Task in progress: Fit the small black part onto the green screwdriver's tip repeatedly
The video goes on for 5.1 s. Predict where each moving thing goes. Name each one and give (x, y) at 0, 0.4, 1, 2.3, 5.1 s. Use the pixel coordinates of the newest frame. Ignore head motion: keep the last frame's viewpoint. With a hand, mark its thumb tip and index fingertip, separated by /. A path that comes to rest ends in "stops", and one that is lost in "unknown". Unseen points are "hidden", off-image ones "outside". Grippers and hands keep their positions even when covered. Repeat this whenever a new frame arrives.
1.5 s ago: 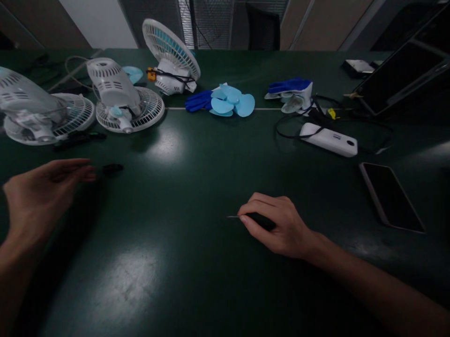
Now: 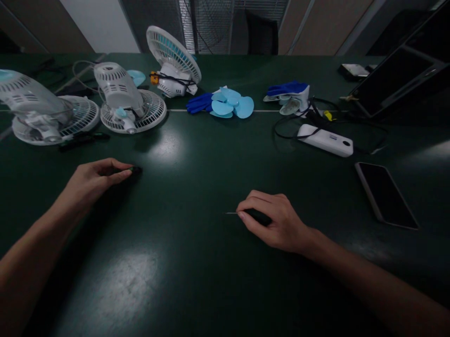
small black part with green patch: (134, 171) (221, 217) (219, 215) (154, 168) (130, 160)
left hand: (136, 173)/(134, 169) (223, 220)/(226, 217) (223, 223)/(226, 215) (152, 173)/(157, 165) unknown

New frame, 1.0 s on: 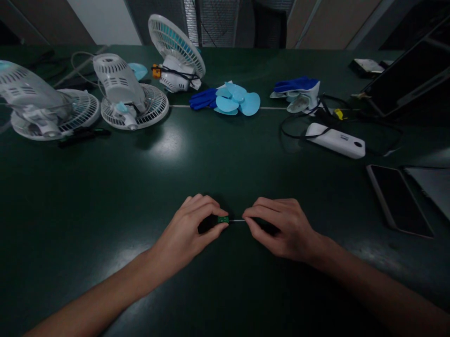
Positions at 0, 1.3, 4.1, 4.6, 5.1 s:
small black part with green patch: (223, 220) (155, 168) (128, 160) (132, 157) (144, 165)
dark-handled screwdriver: (257, 223) (261, 213) stops
left hand: (226, 226)/(230, 218) (153, 172)/(157, 164) unknown
right hand: (250, 222)/(244, 221) (252, 214)/(245, 212) stops

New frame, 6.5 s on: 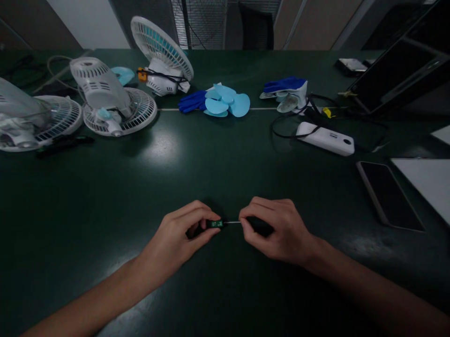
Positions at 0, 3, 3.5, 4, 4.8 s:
small black part with green patch: (217, 224) hidden hidden (106, 165) (217, 218)
dark-handled screwdriver: (252, 224) (257, 211) (257, 211) (257, 211) (254, 217)
right hand: (245, 223)/(242, 223) (249, 211)/(246, 211) (249, 211)/(245, 212) (249, 210)/(245, 211) (247, 216)/(243, 215)

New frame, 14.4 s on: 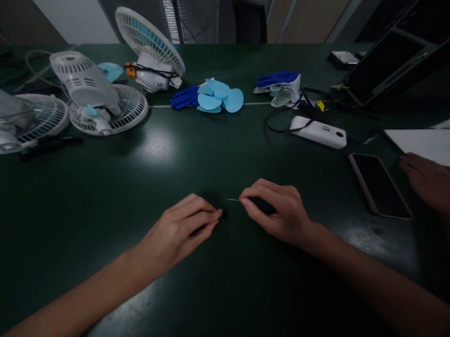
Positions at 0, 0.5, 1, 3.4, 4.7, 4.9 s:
small black part with green patch: (220, 214) (216, 213) (213, 215) (101, 161) (104, 163) (128, 174)
dark-handled screwdriver: (254, 202) (250, 212) stops
right hand: (245, 204)/(242, 201) (244, 214)/(241, 212) (243, 218)/(238, 216) stops

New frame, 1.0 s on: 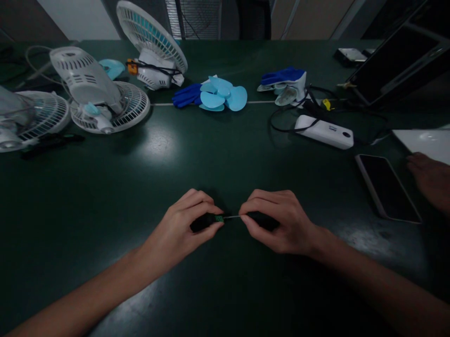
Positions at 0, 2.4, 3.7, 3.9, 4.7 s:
small black part with green patch: (219, 218) (103, 161) (106, 162) (130, 174) (228, 222)
dark-handled screwdriver: (254, 217) (255, 217) (255, 217) (254, 217) (268, 212)
right hand: (247, 220)/(242, 218) (245, 219)/(241, 216) (245, 220)/(241, 218) (245, 220)/(240, 218) (257, 215)/(252, 211)

